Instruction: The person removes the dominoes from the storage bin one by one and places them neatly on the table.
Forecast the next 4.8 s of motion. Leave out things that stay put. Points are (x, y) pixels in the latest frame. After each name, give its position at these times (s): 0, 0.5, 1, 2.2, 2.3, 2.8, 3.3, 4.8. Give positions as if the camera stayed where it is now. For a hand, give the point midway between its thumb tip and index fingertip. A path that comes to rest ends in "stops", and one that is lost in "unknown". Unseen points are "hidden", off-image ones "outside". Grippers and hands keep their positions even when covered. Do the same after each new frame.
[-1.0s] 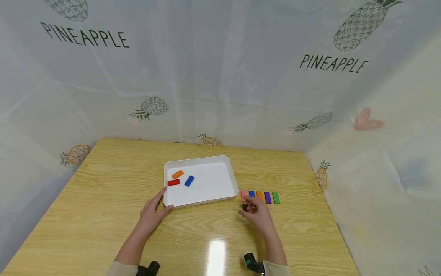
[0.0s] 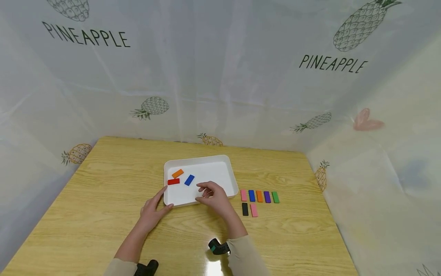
red domino: (174, 182) (174, 182) (174, 182) (178, 190) (178, 191) (179, 188) (186, 178) (223, 192)
right hand: (196, 195) (181, 188) (172, 188) (173, 194) (174, 195) (175, 192) (184, 180) (223, 190)

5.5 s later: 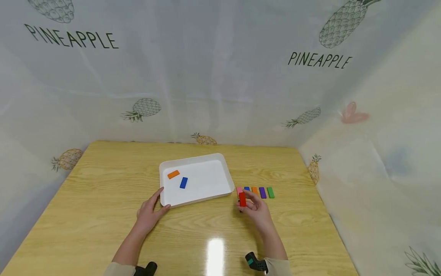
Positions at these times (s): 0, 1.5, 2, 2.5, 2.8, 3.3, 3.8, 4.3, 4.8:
red domino: (243, 199) (258, 206) stops
right hand: (243, 201) (259, 208) (259, 209) (259, 209) (257, 209) (251, 210) (251, 209) (226, 197) (199, 191)

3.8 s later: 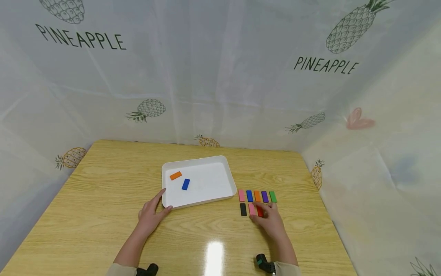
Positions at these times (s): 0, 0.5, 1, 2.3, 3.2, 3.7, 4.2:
right hand: (254, 213) (228, 199) (202, 193) (183, 188) (184, 193) stops

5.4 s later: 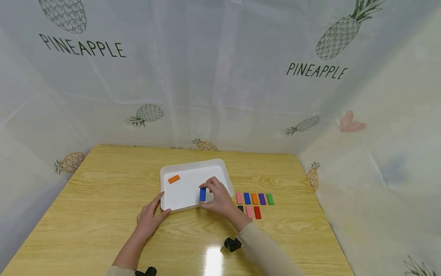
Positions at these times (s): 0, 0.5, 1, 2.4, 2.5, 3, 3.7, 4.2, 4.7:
blue domino: (203, 195) (216, 202) (232, 207) (265, 212) stops
right hand: (200, 198) (214, 206) (231, 212) (264, 216) (264, 216) (265, 218) (260, 211) (233, 205) (209, 202)

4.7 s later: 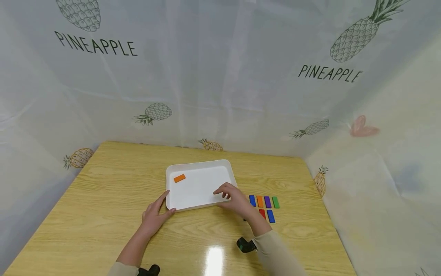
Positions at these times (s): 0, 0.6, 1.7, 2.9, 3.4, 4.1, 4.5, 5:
orange domino: (180, 178) (180, 178) (179, 178) (183, 189) (184, 193) (188, 184) (192, 187) (205, 187)
right hand: (215, 202) (189, 197) (181, 190) (183, 195) (184, 197) (189, 189) (191, 190) (203, 189)

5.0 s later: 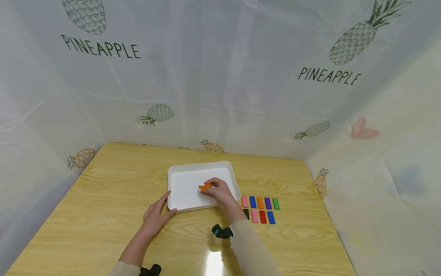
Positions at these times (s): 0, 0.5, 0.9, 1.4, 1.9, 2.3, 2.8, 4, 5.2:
orange domino: (205, 187) (216, 190) (223, 196) (233, 202) (251, 210) (267, 214) (282, 216) stops
right hand: (204, 189) (215, 191) (224, 197) (233, 204) (252, 213) (269, 217) (285, 219) stops

